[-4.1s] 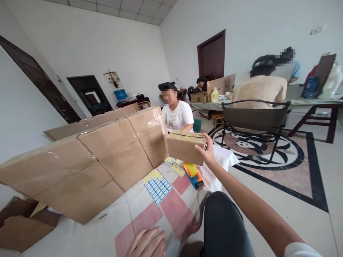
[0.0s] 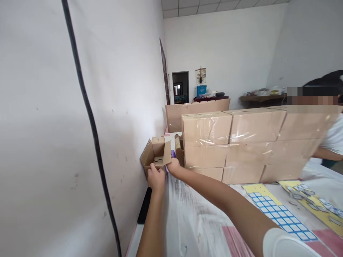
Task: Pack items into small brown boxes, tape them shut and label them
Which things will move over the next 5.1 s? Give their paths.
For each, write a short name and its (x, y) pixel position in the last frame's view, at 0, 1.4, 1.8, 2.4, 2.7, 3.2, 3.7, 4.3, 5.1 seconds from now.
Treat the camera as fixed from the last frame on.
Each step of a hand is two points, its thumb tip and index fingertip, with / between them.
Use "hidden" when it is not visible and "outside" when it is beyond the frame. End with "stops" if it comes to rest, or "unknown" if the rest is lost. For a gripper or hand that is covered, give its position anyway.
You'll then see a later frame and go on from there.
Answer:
small brown box with flaps: (156, 156) (254, 253) (256, 253) (260, 252) (261, 252) outside outside outside outside
purple tissue pack: hidden outside outside outside outside outside outside (290, 249) outside
left hand: (157, 169)/(154, 165) (214, 224)/(211, 236) unknown

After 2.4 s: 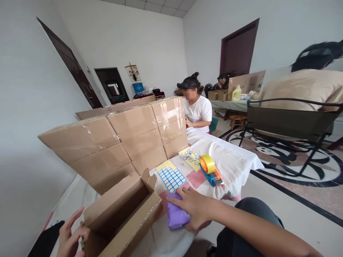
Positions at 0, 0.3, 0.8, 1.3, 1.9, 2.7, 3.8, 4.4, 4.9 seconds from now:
small brown box with flaps: (122, 220) (122, 220) (140, 215) (142, 210) (151, 209) (147, 207) (156, 208) (159, 208) (155, 204)
purple tissue pack: (177, 211) (183, 177) (185, 160) (184, 167) (138, 204) (147, 205) hidden hidden hidden
right hand: (188, 233)/(167, 198) (183, 181)/(177, 162) (193, 152)/(178, 153) (184, 169)/(178, 150) (144, 217)/(125, 203) (172, 182)/(169, 164) (170, 183)/(167, 167) (205, 168)/(208, 163) (202, 166)/(202, 166)

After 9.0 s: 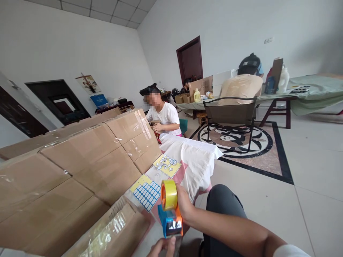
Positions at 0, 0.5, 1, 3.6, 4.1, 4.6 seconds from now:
tape dispenser with yellow tape roll: (170, 208) (170, 209) (170, 209) (162, 216) (175, 183) (176, 183)
right hand: (172, 182)/(167, 187) (174, 182)/(169, 189) (174, 182)/(170, 189) (169, 185)/(167, 198) (174, 167)/(172, 175) (171, 171)/(171, 173)

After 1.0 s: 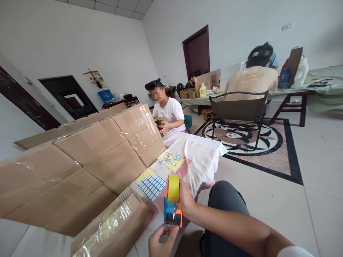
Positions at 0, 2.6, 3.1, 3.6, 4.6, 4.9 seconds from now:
tape dispenser with yellow tape roll: (173, 201) (165, 208) (179, 178) stops
strip of clear tape: hidden hidden hidden (79, 256) (123, 254) (118, 254)
right hand: (177, 177)/(173, 183) (172, 179)/(171, 191) (178, 162)/(176, 170) (174, 166)/(175, 168) (120, 249)/(119, 254) (113, 242)/(115, 247)

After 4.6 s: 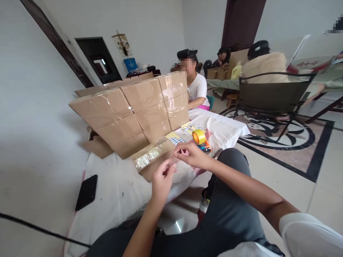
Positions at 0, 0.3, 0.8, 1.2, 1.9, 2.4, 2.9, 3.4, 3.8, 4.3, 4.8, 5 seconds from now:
small brown box with flaps: (154, 158) (154, 158) (158, 156) (156, 157) (156, 156) (143, 159) stops
sheet of blue-bordered labels: (175, 138) (175, 138) (175, 138) (175, 138) (175, 138) (175, 141) (175, 138) (178, 133) (185, 137) (193, 140) (193, 146) (193, 147)
strip of clear tape: (174, 160) (171, 159) (153, 149) (149, 151) hidden hidden hidden hidden hidden hidden hidden hidden
left hand: (174, 164)/(172, 158) (167, 162)/(155, 151) (154, 163)/(147, 150) (154, 163)/(154, 153) (155, 163)/(157, 156) (141, 160)/(141, 155) (142, 162)/(143, 157) (183, 144)/(176, 134) (190, 144)/(187, 133) (187, 140)/(184, 135) (183, 141)/(184, 139) (182, 142)/(184, 141)
right hand: (175, 155)/(174, 157) (170, 151)/(171, 154) (154, 144)/(156, 145) (151, 146)/(152, 147) (179, 125)/(178, 125) (175, 145)/(179, 134) (177, 136)/(177, 138) (183, 135)/(183, 136) (189, 134)/(184, 134) (189, 137)/(185, 140) (187, 139)/(184, 142) (185, 142)/(183, 142)

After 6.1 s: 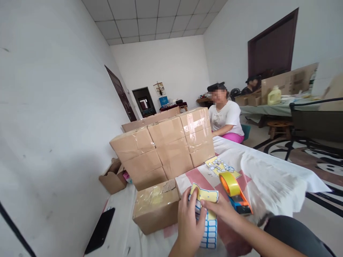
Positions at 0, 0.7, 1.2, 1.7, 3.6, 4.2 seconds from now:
small brown box with flaps: (156, 206) (156, 206) (156, 206) (156, 206) hidden (166, 207)
sheet of blue-bordered labels: (206, 214) (204, 211) (201, 190) (202, 187) stops
small blue-bordered label sticker: hidden hidden (193, 208) (193, 220) (188, 203) (192, 199)
left hand: (201, 206)/(196, 189) (187, 202)/(190, 199) (190, 215)/(191, 211) (192, 222)/(188, 214) unknown
right hand: (201, 201)/(196, 197) (203, 194)/(202, 192) (206, 179)/(207, 165) (194, 216)/(191, 216) (186, 203)/(190, 208) (191, 200)/(196, 206)

